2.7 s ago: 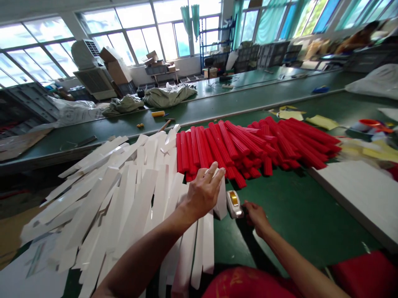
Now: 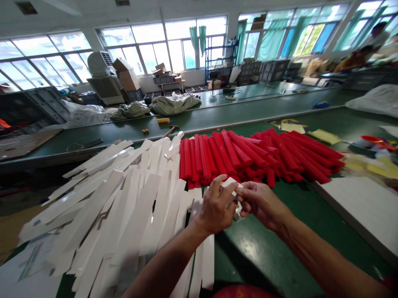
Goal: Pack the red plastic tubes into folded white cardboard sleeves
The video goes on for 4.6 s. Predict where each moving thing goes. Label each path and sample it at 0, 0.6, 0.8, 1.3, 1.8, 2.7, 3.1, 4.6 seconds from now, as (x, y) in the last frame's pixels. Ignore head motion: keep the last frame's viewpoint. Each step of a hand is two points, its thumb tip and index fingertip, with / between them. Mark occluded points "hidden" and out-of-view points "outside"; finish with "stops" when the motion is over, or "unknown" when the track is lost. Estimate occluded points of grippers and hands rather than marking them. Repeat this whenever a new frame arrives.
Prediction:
white cardboard sleeve: (233, 195) (222, 200) (261, 213) (301, 220) (318, 231) stops
white cardboard sleeve: (208, 258) (208, 258) (209, 236) (209, 236) (214, 210) (210, 196) (209, 197) (228, 202)
bundle of red plastic tubes: hidden hidden hidden hidden hidden hidden (222, 158) (272, 148)
left hand: (233, 201)/(237, 183) (220, 200)/(221, 177) (216, 211)/(207, 196) (213, 236)/(207, 210) (203, 197)/(210, 202) (221, 191)/(211, 184) (218, 189)/(208, 185) (242, 202)/(225, 192)
right hand: (236, 189)/(240, 192) (218, 207)/(224, 203) (255, 211)/(263, 209) (279, 212)/(286, 207) (216, 211)/(211, 198) (235, 169)/(237, 168) (224, 172)/(218, 164) (334, 67)/(288, 122)

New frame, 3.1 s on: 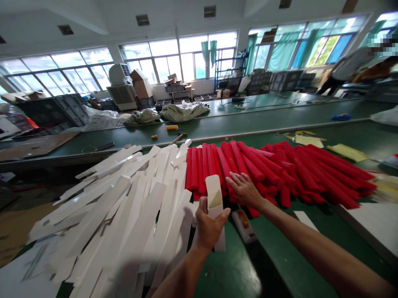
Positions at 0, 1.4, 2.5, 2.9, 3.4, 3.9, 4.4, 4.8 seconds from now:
white cardboard sleeve: (216, 217) (239, 227) (225, 220) (226, 229) (227, 237) (227, 241) (228, 241) (232, 243)
bundle of red plastic tubes: (231, 172) (291, 171) (228, 208) hidden hidden hidden hidden hidden
left hand: (227, 208)/(215, 202) (254, 226)/(234, 212) (220, 209)/(222, 201) (226, 225)/(223, 202) (222, 215)/(227, 199) (222, 222)/(229, 205) stops
right hand: (233, 187)/(226, 178) (368, 89)/(311, 144) (228, 202)/(220, 193) (236, 205)/(223, 199) (213, 224)/(217, 197) (213, 227)/(212, 205) (226, 227)/(222, 202) (249, 226)/(249, 230)

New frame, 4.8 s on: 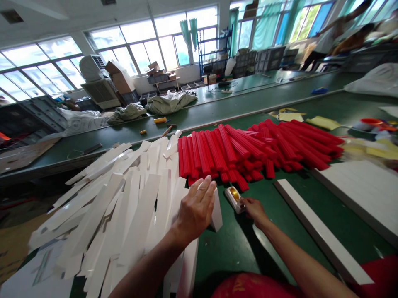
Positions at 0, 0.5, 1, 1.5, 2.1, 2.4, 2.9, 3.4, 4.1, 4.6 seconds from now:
white cardboard sleeve: (216, 209) (213, 211) (211, 209) (204, 208) (209, 192) (215, 193) (215, 198) (224, 205) (296, 218) (290, 222)
white cardboard sleeve: (190, 263) (190, 263) (190, 263) (190, 263) (190, 263) (190, 263) (190, 263) (190, 263) (195, 236) (213, 214)
left hand: (211, 198)/(217, 184) (209, 197)/(215, 183) (209, 198)/(213, 182) (204, 192)/(208, 178) (215, 191)/(205, 169) (220, 195)/(209, 175) (214, 204)/(218, 182) (221, 200)/(208, 174) (200, 237)/(202, 211) (238, 237)/(235, 235)
right hand: (240, 199)/(240, 203) (241, 205)/(246, 207) (239, 207)/(244, 211) (236, 208)/(242, 214) (214, 184)/(221, 196) (216, 185)/(225, 197) (217, 189)/(225, 201) (219, 206)/(222, 196) (267, 193)/(275, 190) (202, 218)/(191, 207)

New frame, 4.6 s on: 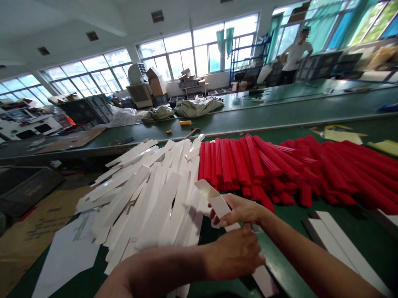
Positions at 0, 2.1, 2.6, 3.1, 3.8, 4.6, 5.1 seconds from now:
white cardboard sleeve: (233, 228) (241, 202) (263, 227) (246, 212) (239, 218) (234, 214) (235, 220)
left hand: (260, 263)/(256, 259) (261, 209)/(225, 176) (277, 223)/(240, 189) (263, 216)/(233, 193) (240, 193)/(245, 193) (236, 197)/(235, 181) (236, 201)/(242, 189)

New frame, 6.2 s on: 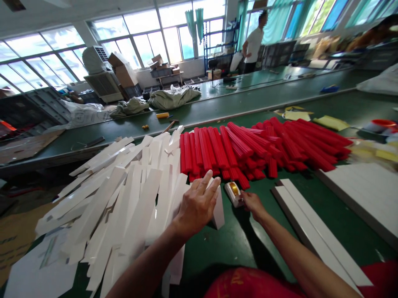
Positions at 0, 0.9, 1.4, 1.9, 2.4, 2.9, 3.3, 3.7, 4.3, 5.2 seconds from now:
white cardboard sleeve: (218, 207) (210, 210) (197, 206) (198, 198) (202, 199) (202, 204) (284, 231) (289, 232) (271, 230) (271, 230)
white cardboard sleeve: (176, 203) (176, 203) (176, 203) (176, 203) (176, 203) (176, 203) (172, 211) (167, 211) (192, 200) (197, 197)
white tape dispenser: (234, 194) (233, 194) (226, 198) stops
left hand: (216, 194)/(221, 179) (215, 194)/(219, 178) (213, 189)/(216, 174) (220, 189)/(209, 169) (219, 199)/(223, 179) (224, 209)/(217, 180) (179, 212)/(171, 204) (165, 217)/(167, 207) (201, 212)/(194, 201) (216, 195)/(198, 172)
right hand: (240, 191)/(239, 197) (241, 203)/(245, 207) (237, 192)/(241, 199) (218, 182)/(225, 193) (218, 185)/(229, 197) unknown

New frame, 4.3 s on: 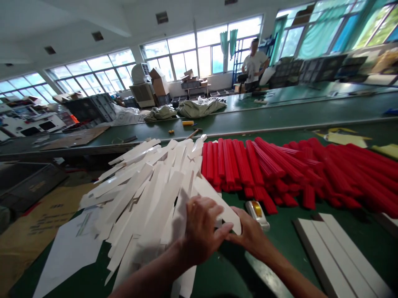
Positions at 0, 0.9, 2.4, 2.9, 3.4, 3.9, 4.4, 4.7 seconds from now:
white cardboard sleeve: (218, 209) (223, 206) (238, 223) (255, 214) (247, 209) (230, 196) (232, 197) (230, 199)
bundle of red plastic tubes: hidden hidden hidden hidden (271, 189) (236, 197) (238, 195) (232, 195)
left hand: (228, 223)/(223, 209) (242, 210)/(225, 182) (254, 216)/(233, 194) (272, 221)/(253, 199) (262, 212)/(242, 191) (248, 201)/(229, 183) (227, 187)/(230, 180) (226, 187)/(224, 174)
right hand: (227, 232)/(227, 211) (252, 185)/(240, 173) unknown

